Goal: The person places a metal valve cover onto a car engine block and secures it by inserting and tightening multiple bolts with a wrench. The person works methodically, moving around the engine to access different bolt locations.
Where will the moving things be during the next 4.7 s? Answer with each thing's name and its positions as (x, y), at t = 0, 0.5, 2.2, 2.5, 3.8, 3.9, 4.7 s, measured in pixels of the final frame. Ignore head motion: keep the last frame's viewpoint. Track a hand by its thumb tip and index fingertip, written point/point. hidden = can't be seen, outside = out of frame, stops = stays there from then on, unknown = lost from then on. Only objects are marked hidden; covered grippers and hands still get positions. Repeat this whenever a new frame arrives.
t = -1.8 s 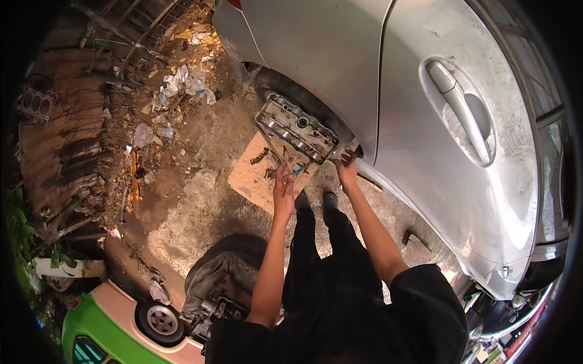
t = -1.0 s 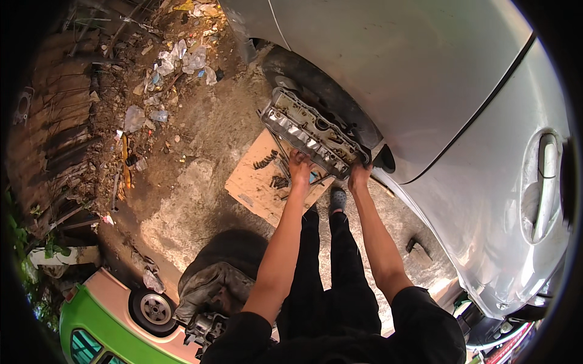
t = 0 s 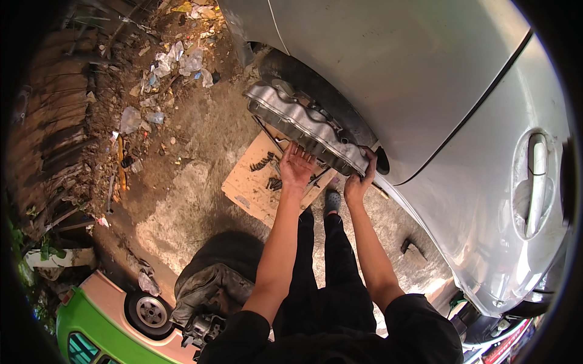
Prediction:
silver metal valve cover: (310, 126) (281, 174) (228, 319) (234, 337) (251, 350) (252, 350) (250, 342)
left hand: (291, 142)/(298, 136) (260, 151)/(266, 140) (243, 332)/(239, 316) (256, 347)/(250, 334) (255, 345)/(251, 341) (254, 346)/(250, 341) (242, 339)/(238, 335)
right hand: (354, 167)/(362, 151) (328, 226)/(340, 201) (223, 285)/(226, 272) (228, 310)/(232, 298) (246, 324)/(251, 311) (247, 324)/(251, 311) (247, 312)/(251, 302)

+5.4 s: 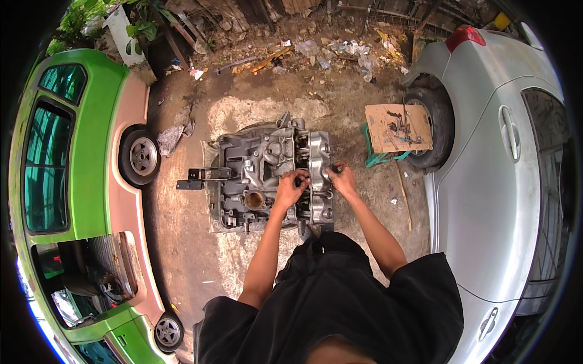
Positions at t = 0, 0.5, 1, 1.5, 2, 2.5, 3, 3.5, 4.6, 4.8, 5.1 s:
silver metal valve cover: (320, 177) (312, 172) (306, 171) (308, 172) (303, 167) stops
small dark bolt: hidden hidden hidden hidden hidden hidden hidden hidden (405, 138) (414, 133) (428, 122)
left hand: (309, 181)/(306, 173) (303, 179)/(298, 173) (297, 179)/(295, 172) (298, 181)/(298, 175) (302, 174)/(304, 168) (344, 180)/(345, 177) (386, 176)/(385, 176) (403, 157)/(403, 158) (399, 139)/(401, 139) (404, 130)/(405, 126) (418, 124)/(419, 121)
right hand: (325, 169)/(336, 167) (316, 167)/(329, 162) (310, 166)/(321, 165) (313, 167)/(323, 165) (329, 164)/(335, 163) (367, 184)/(367, 177) (407, 176)/(402, 172) (422, 150)/(416, 150) (406, 139)/(406, 135) (414, 131)/(413, 130) (432, 124)/(429, 122)

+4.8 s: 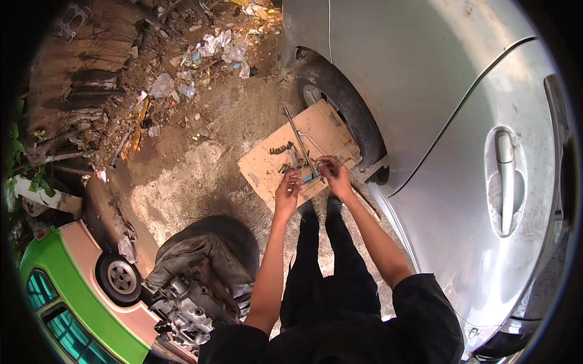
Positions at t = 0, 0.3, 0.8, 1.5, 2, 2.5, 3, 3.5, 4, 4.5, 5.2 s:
small dark bolt: (321, 167) (325, 184) (340, 225) (305, 306) (260, 321) (252, 318) (248, 321) stops
left hand: (299, 181)/(300, 172) (310, 190)/(311, 178) (316, 227)/(318, 223) (296, 307)/(298, 305) (253, 326)/(253, 322) (228, 325)/(225, 318) (230, 323)/(224, 316) (230, 324)/(224, 316) (231, 325)/(224, 317) (230, 326)/(224, 318) (238, 331)/(236, 328)
right hand: (320, 165)/(318, 161) (333, 185)/(327, 179) (347, 226)/(345, 218) (308, 308)/(306, 303) (264, 320)/(262, 316) (256, 319)/(254, 317) (250, 322)/(249, 320) stops

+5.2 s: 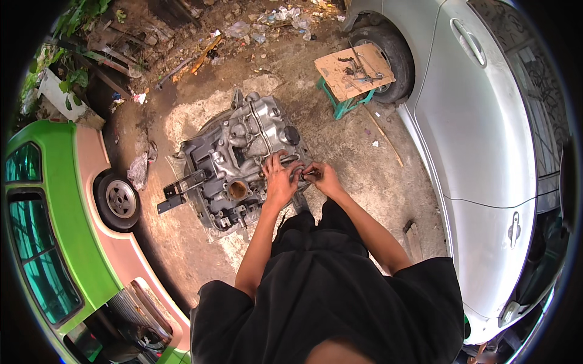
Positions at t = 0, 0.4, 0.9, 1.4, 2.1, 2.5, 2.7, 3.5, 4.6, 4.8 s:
left hand: (298, 174)/(299, 162) (303, 180)/(302, 171) (293, 159)/(289, 152) stops

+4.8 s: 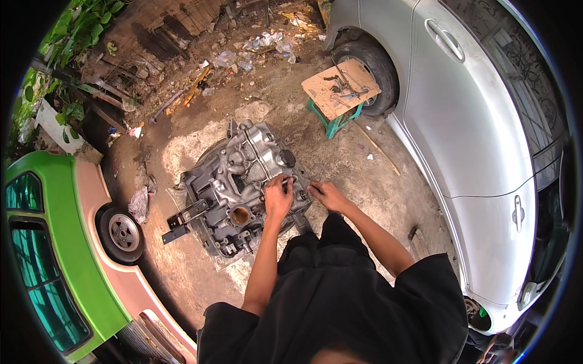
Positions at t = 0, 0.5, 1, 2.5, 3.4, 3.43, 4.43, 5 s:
slim metal wrench: hidden hidden hidden (345, 117) (343, 100) (343, 101) (342, 164) (332, 184)
left hand: (291, 180)/(287, 179) (313, 155)/(309, 146) (344, 132)/(341, 126) (337, 123)/(337, 119) (331, 99)/(330, 97) (331, 98)/(329, 96) (304, 154)/(304, 150) (293, 176)/(296, 165)
right hand: (308, 189)/(312, 189) (340, 156)/(339, 159) (367, 120)/(366, 126) (344, 117)/(345, 114) (353, 108)/(348, 104) (354, 109)/(347, 107) (343, 163)/(337, 165) (334, 190)/(331, 182)

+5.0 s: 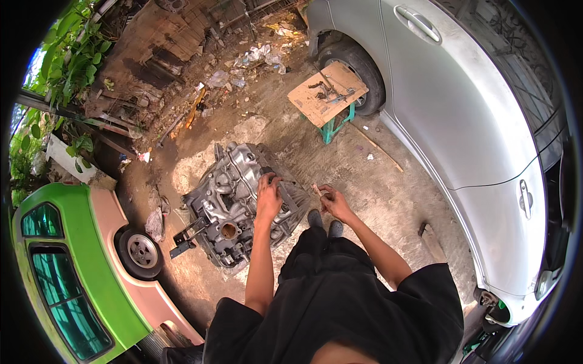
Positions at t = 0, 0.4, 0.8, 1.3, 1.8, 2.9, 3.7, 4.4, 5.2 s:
slim metal wrench: (319, 193) (305, 204) stops
left hand: (278, 190)/(280, 179) (274, 197)/(274, 188) stops
right hand: (320, 198)/(317, 191) (307, 208)/(305, 204) (304, 212)/(303, 209) (305, 211)/(304, 208) (302, 213)/(302, 210) (304, 207)/(303, 208) (301, 205)/(303, 205) (302, 205)/(304, 205) (305, 209)/(306, 205)

